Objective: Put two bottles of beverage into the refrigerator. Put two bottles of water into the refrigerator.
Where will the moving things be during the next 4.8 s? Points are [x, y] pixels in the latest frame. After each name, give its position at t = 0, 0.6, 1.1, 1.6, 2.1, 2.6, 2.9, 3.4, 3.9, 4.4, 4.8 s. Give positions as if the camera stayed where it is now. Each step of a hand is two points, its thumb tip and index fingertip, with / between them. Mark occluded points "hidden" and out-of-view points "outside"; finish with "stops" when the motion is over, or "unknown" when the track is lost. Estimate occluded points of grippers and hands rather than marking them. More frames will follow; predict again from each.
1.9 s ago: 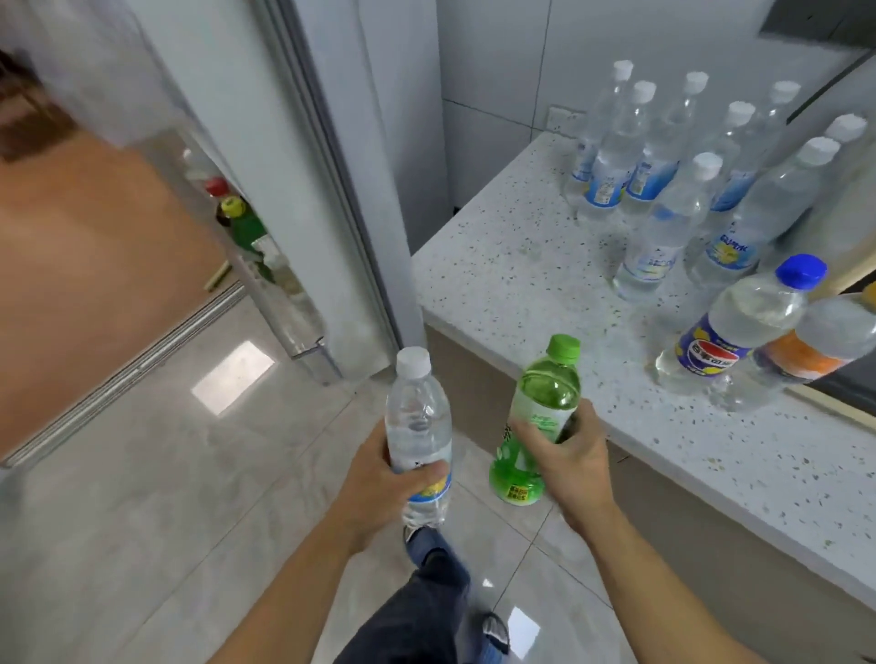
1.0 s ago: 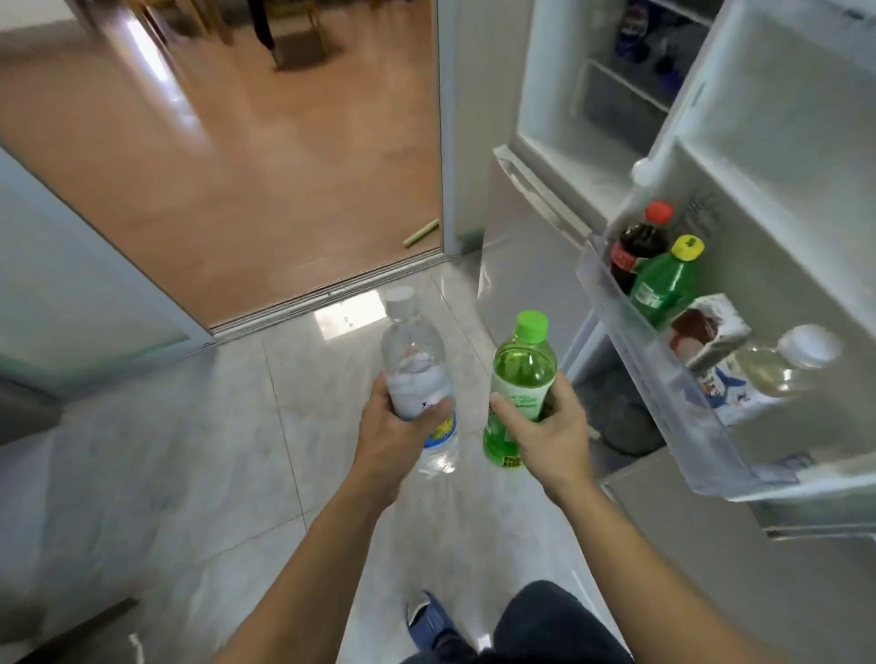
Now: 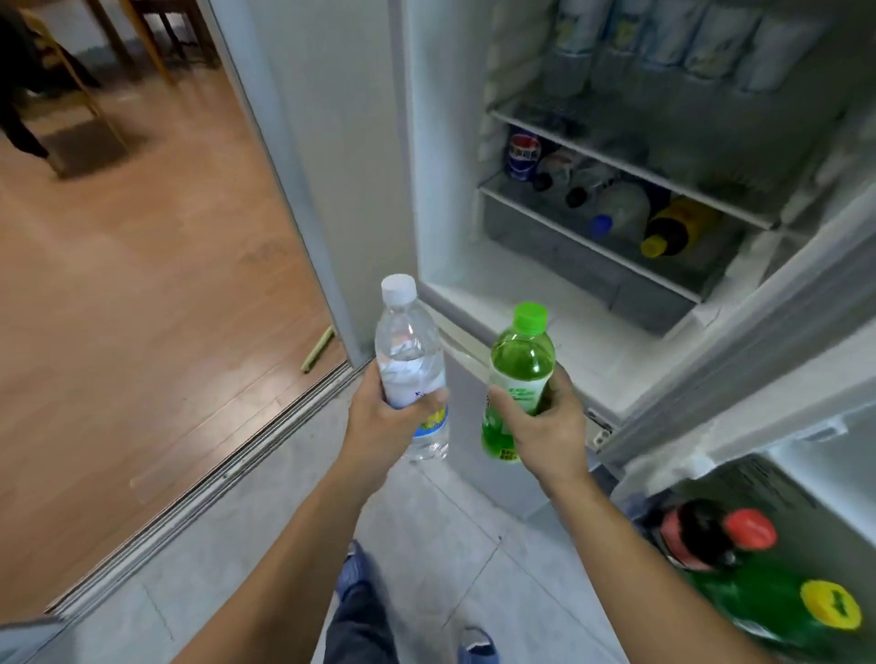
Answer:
clear bottle with white cap and blue lemon label: [412, 370] [465, 189] [572, 31] [621, 33] [627, 40] [629, 40] [633, 40] [611, 23] [603, 23] [603, 23] hidden
green tea bottle: [517, 383] [569, 224] [772, 67] [810, 84] [815, 80] [822, 69] [808, 69] stops
left hand: [447, 396]/[421, 355] [486, 229]/[482, 201] [593, 69]/[581, 47] [639, 53]/[625, 24] [648, 58]/[643, 20] [647, 66]/[636, 20] [635, 90]/[625, 44] [615, 67]/[591, 27] [568, 83]/[565, 62] [515, 242]/[516, 234] [475, 393]/[477, 393]
right hand: [493, 390]/[514, 364] [549, 233]/[582, 218] [740, 55]/[806, 48] [778, 79]/[872, 73] [777, 121]/[807, 129] [773, 106]/[802, 118] [720, 88]/[743, 84] [668, 108]/[694, 104] [649, 126]/[661, 115] [589, 316]/[594, 318] [528, 526]/[528, 530]

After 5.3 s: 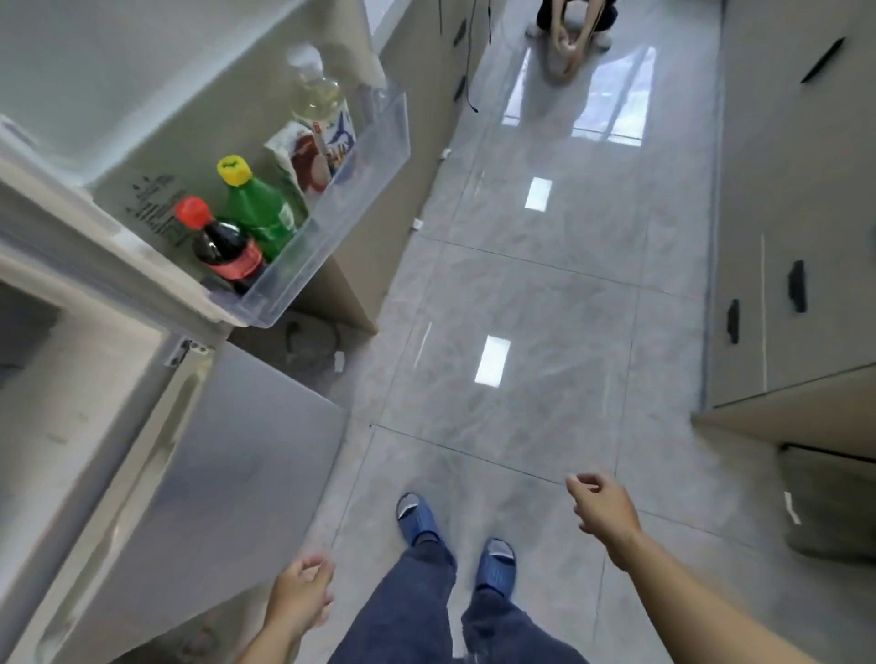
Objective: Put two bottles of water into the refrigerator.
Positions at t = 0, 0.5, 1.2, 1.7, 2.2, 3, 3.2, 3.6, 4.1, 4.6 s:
left hand: [330, 565]/[326, 567] [383, 440]/[380, 440] [464, 308]/[460, 315] [453, 277]/[451, 285] [462, 150]/[464, 155] [401, 31]/[386, 34] outside outside outside outside
right hand: [567, 476]/[571, 483] [638, 526]/[639, 536] [700, 400]/[699, 412] [671, 205]/[672, 216] [623, 147]/[626, 155] outside outside outside outside outside

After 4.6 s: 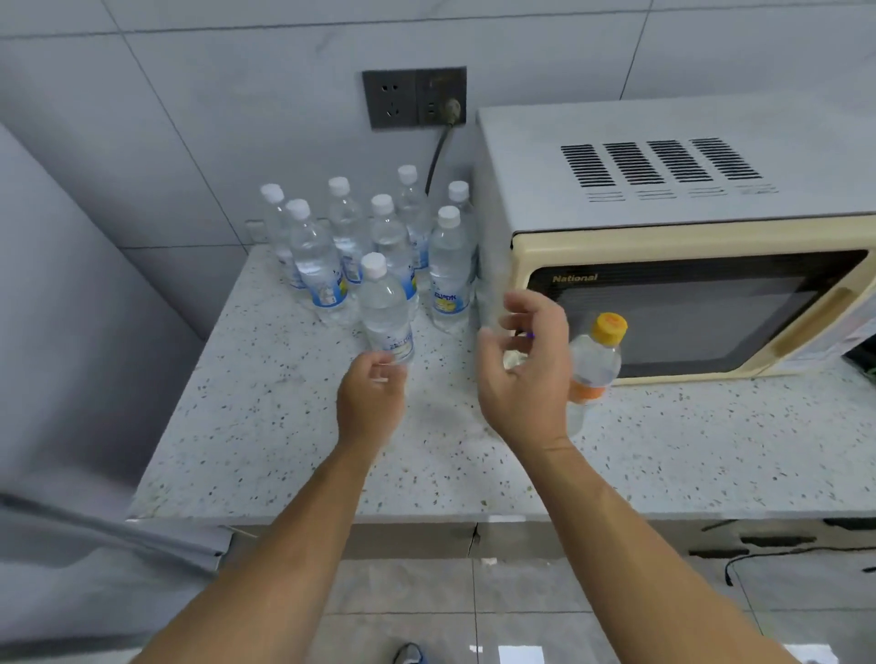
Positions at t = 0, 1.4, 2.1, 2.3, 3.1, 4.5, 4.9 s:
water bottle with white cap and blue label: [385, 312] [314, 400] [308, 420] [310, 501] outside outside outside
water bottle with white cap and blue label: [450, 271] [407, 386] [425, 401] [445, 462] outside outside outside
left hand: [399, 366]/[392, 357] [344, 410]/[291, 377] [333, 446]/[299, 417] [326, 518]/[309, 486] outside outside outside
right hand: [491, 329]/[510, 295] [395, 344]/[401, 331] [380, 424]/[418, 389] [407, 480]/[424, 452] outside outside outside

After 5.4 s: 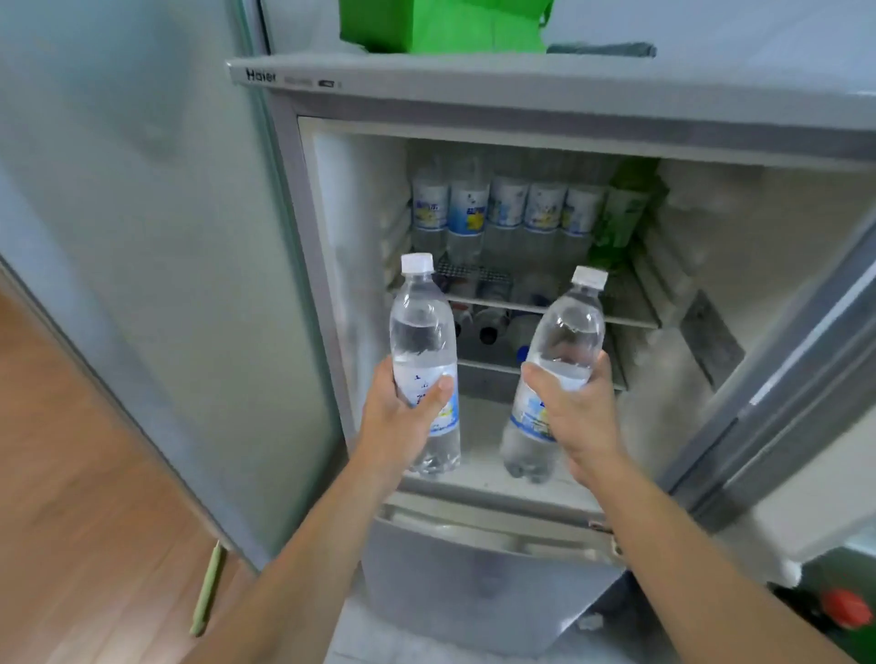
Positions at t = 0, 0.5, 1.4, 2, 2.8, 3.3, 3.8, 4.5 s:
water bottle with white cap and blue label: [426, 367] [456, 234] [443, 225] [420, 223] [422, 218] [422, 218] hidden hidden
water bottle with white cap and blue label: [553, 376] [560, 239] [514, 235] [460, 227] [461, 225] [461, 225] hidden hidden
left hand: [448, 380]/[428, 361] [476, 225]/[451, 209] [462, 232]/[428, 209] [437, 268]/[420, 229] [429, 359]/[428, 340] [522, 518]/[523, 501] outside outside
right hand: [520, 367]/[557, 349] [539, 218]/[582, 205] [490, 253]/[520, 232] [451, 247]/[473, 228] [507, 328]/[504, 322] [655, 587]/[659, 576] outside outside

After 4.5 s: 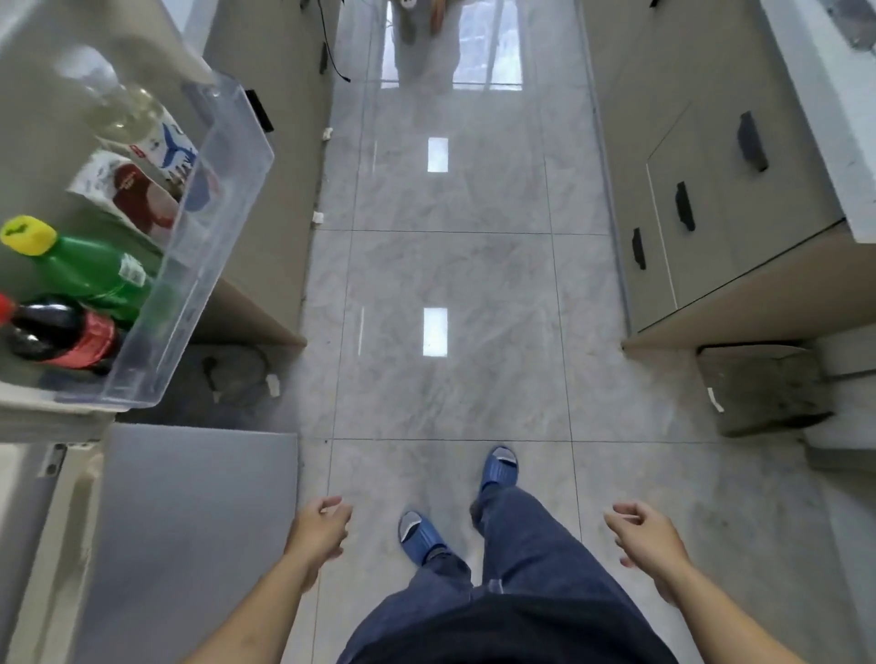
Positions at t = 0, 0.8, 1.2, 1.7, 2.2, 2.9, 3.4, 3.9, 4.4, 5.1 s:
water bottle with white cap and blue label: hidden hidden hidden outside outside outside outside outside outside [27, 65]
water bottle with white cap and blue label: hidden hidden hidden outside outside outside outside outside outside [32, 10]
left hand: [347, 508]/[343, 502] [372, 318]/[369, 324] [353, 249]/[352, 257] [309, 122]/[307, 128] [266, 94]/[262, 98] outside outside outside outside outside
right hand: [608, 517]/[614, 512] [570, 216]/[572, 220] [511, 112]/[514, 117] [455, 76]/[461, 81] [298, 2]/[298, 4] outside outside outside outside outside

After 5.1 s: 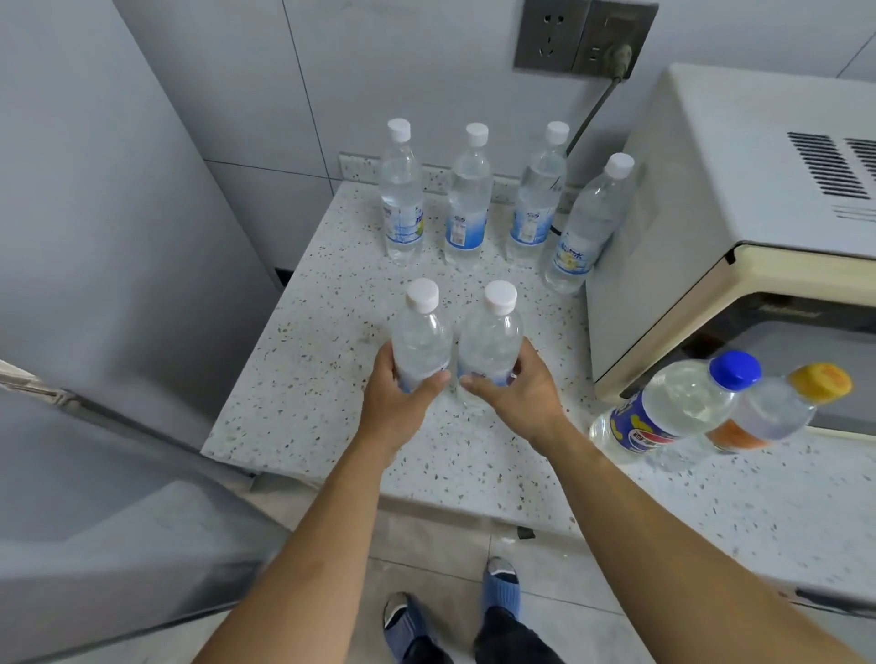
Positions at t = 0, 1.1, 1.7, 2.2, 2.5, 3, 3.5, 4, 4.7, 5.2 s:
water bottle with white cap and blue label: [420, 345] outside outside outside outside outside outside outside outside outside
water bottle with white cap and blue label: [489, 345] [464, 625] outside outside outside outside outside outside outside outside
left hand: [452, 374]/[420, 337] outside outside unknown
right hand: [460, 379]/[485, 336] outside outside outside outside outside outside outside outside outside

